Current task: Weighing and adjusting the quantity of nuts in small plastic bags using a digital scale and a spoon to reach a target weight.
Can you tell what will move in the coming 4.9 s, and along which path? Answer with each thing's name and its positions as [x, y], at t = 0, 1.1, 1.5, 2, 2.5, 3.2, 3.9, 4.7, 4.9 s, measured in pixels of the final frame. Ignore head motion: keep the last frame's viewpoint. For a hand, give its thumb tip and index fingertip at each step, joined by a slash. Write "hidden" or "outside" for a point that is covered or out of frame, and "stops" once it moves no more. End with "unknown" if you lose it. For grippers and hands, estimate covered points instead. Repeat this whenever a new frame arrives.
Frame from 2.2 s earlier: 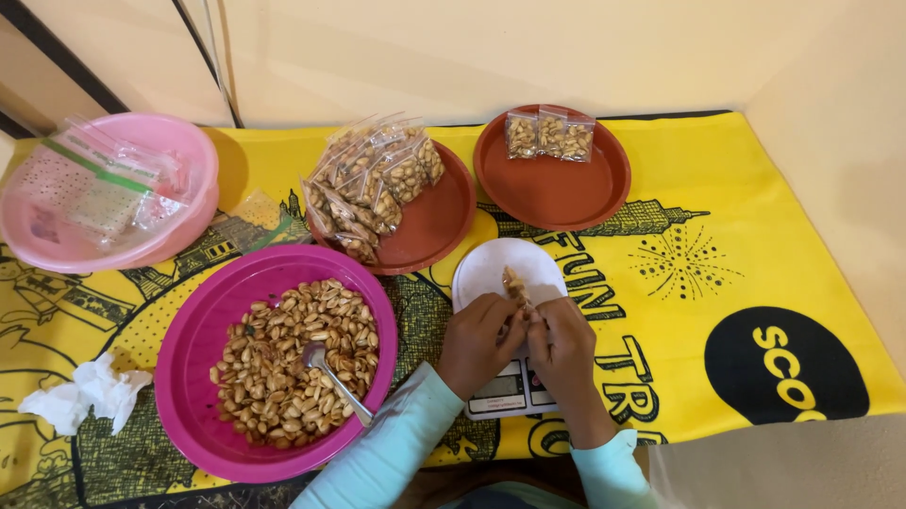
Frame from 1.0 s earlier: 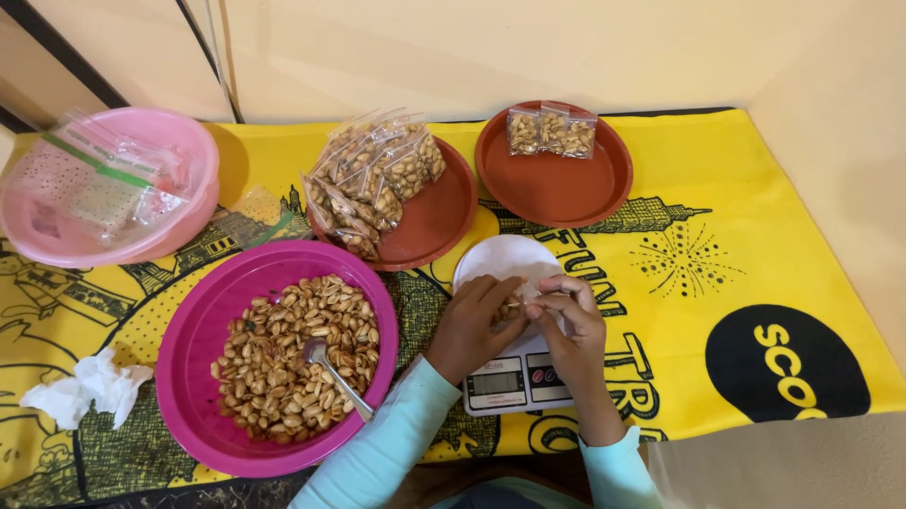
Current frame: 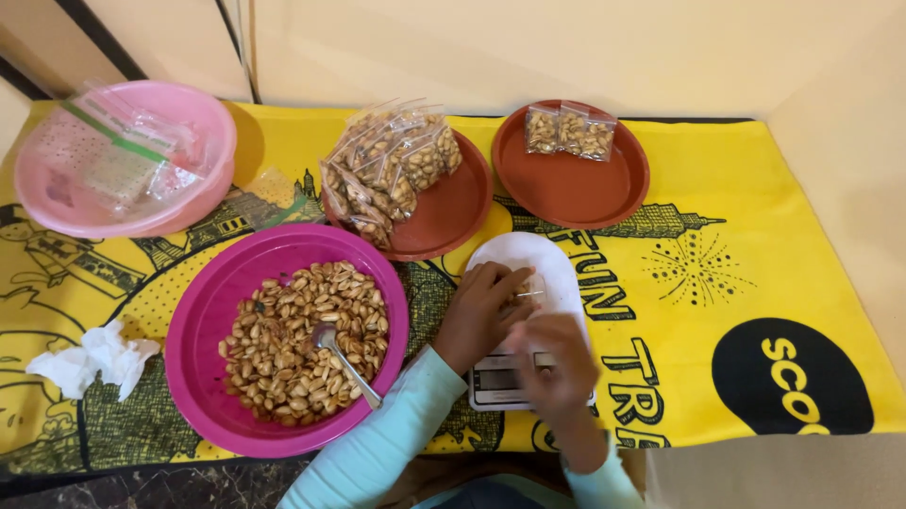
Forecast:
metal spoon: [345, 362] [338, 364] [338, 369] [515, 286] [602, 290] [587, 290] [572, 287] [595, 289] [609, 292]
left hand: [530, 306]/[531, 272] [532, 311]/[530, 275] [533, 312]/[532, 276] [536, 318]/[528, 272] [501, 302]/[499, 258] [517, 307]/[503, 271] stops
right hand: [509, 348]/[512, 342] [375, 430]/[362, 406] [385, 422]/[362, 404] [565, 316]/[560, 313] [669, 284]/[658, 282] [640, 283]/[627, 276] [620, 277]/[603, 272] [649, 281]/[633, 276] [666, 283]/[651, 276]

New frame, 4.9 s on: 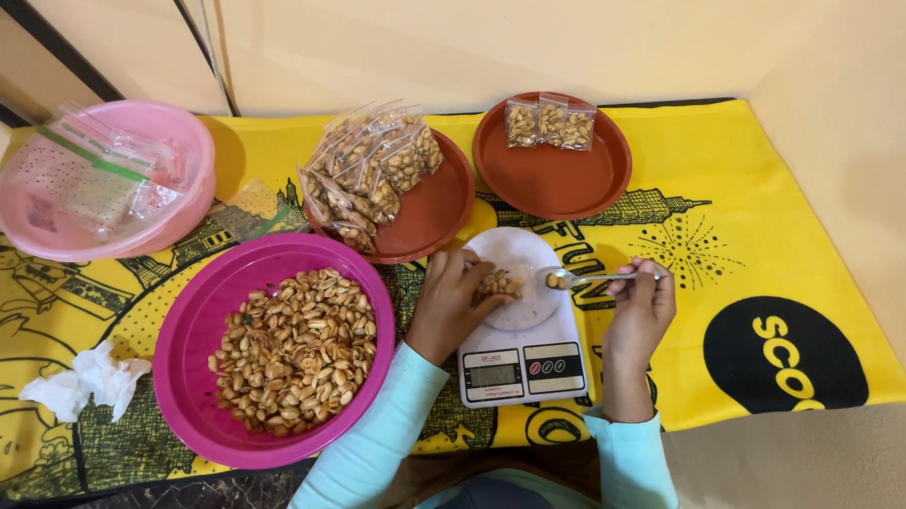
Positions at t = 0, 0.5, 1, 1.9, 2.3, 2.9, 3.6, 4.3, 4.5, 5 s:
metal spoon: [596, 279] [600, 286] [379, 353] [577, 278] [564, 279] [568, 286] [577, 279] [577, 277] [586, 277] [595, 279]
left hand: [508, 300]/[491, 266] [503, 284]/[486, 255] [505, 294]/[492, 259] [503, 301]/[491, 263] [503, 297]/[495, 266] [504, 296]/[496, 268] [504, 296]/[495, 269] [503, 296]/[493, 272] [503, 295]/[492, 271] [495, 286]/[485, 262]
right hand: [651, 266]/[636, 260] [672, 277]/[654, 271] [417, 370]/[407, 360] [634, 279]/[616, 271] [613, 275]/[593, 270] [615, 273]/[594, 266] [627, 272]/[610, 265] [628, 272]/[612, 267] [640, 273]/[625, 267] [655, 277]/[640, 273]

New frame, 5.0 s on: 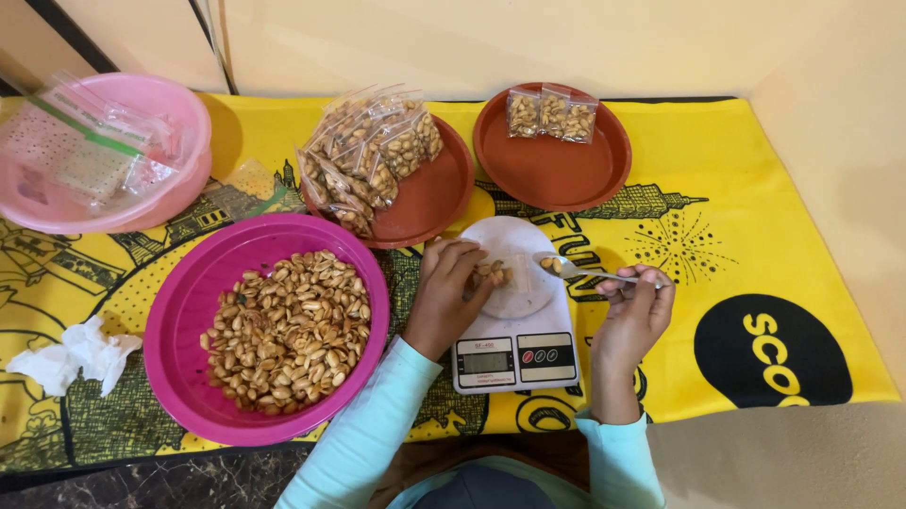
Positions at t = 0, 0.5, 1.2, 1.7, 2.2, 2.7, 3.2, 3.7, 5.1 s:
metal spoon: [595, 274] [527, 294] [476, 284] [583, 282] [560, 281] [556, 280] [557, 276] [588, 275] [578, 271]
right hand: [654, 274]/[640, 270] [592, 290]/[575, 285] [540, 307]/[515, 297] [641, 283]/[624, 277] [609, 280]/[589, 274] [611, 273]/[592, 269] [613, 274]/[599, 269] [640, 278]/[627, 272] [647, 293]/[623, 287]

